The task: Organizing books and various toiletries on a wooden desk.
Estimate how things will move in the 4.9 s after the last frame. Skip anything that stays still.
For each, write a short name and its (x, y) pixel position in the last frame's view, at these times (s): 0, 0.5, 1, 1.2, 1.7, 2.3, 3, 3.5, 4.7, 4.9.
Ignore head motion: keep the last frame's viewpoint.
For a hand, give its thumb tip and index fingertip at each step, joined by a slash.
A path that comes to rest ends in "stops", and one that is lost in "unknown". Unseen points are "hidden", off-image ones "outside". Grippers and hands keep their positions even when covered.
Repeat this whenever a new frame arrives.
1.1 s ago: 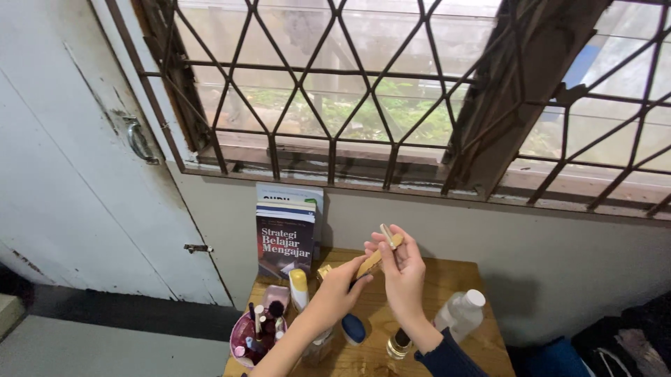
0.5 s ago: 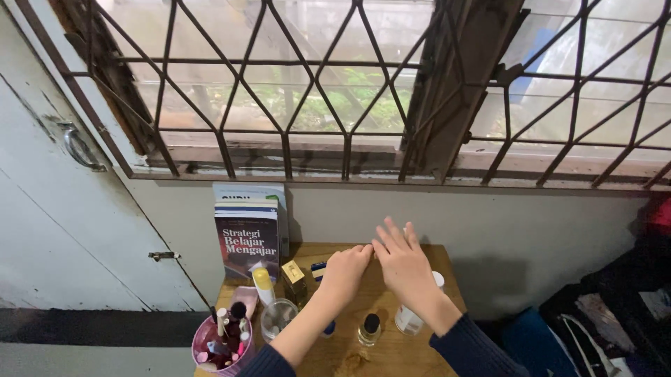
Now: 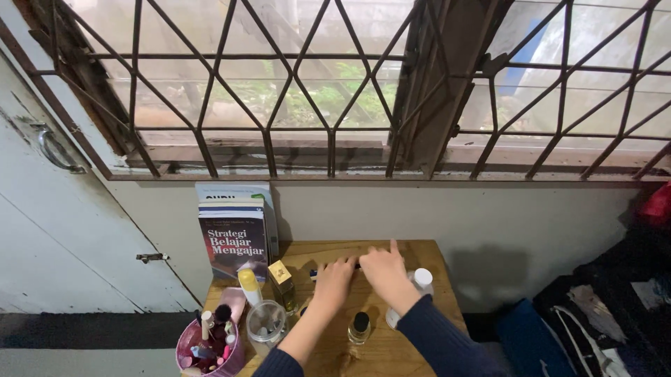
slim navy and gold cosmetic box: (335, 270) (340, 293) (338, 297) (342, 298) (344, 299) (343, 304) (337, 304) stops
perfume bottle with square gold cap: (283, 287) (283, 287) (283, 287) (283, 287) (283, 287) (283, 287) (283, 283) (283, 281) (329, 252) (361, 236)
left hand: (349, 272)/(352, 261) (344, 294)/(344, 290) (340, 303)/(341, 303) (339, 304)/(341, 305) (339, 303)/(341, 305) (345, 304)/(342, 295) (280, 265)/(280, 248) (265, 285)/(255, 264) (273, 283)/(268, 267) (285, 274)/(279, 256)
right hand: (371, 266)/(371, 268) (362, 287)/(361, 289) (361, 291)/(361, 292) (368, 292)/(366, 292) (365, 289)/(366, 289) (363, 285)/(364, 285) (296, 267)/(300, 247) (273, 285)/(279, 258) (326, 240)/(335, 224) (361, 221)/(370, 205)

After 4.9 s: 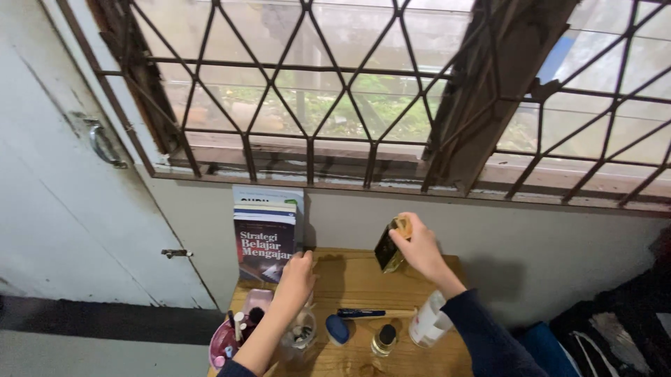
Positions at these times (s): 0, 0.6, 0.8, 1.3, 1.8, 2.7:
perfume bottle with square gold cap: (392, 245) (463, 260) (468, 272) (471, 290) (470, 292) (468, 284)
left hand: (314, 277)/(309, 259) (398, 261)/(394, 246) (421, 267)/(419, 250) (442, 276)/(440, 256) (448, 281)/(446, 261) (435, 272)/(433, 249)
right hand: (392, 231)/(402, 216) (466, 245)/(478, 233) (470, 259)/(484, 246) (471, 277)/(482, 265) (466, 280)/(478, 267) (472, 260)/(483, 248)

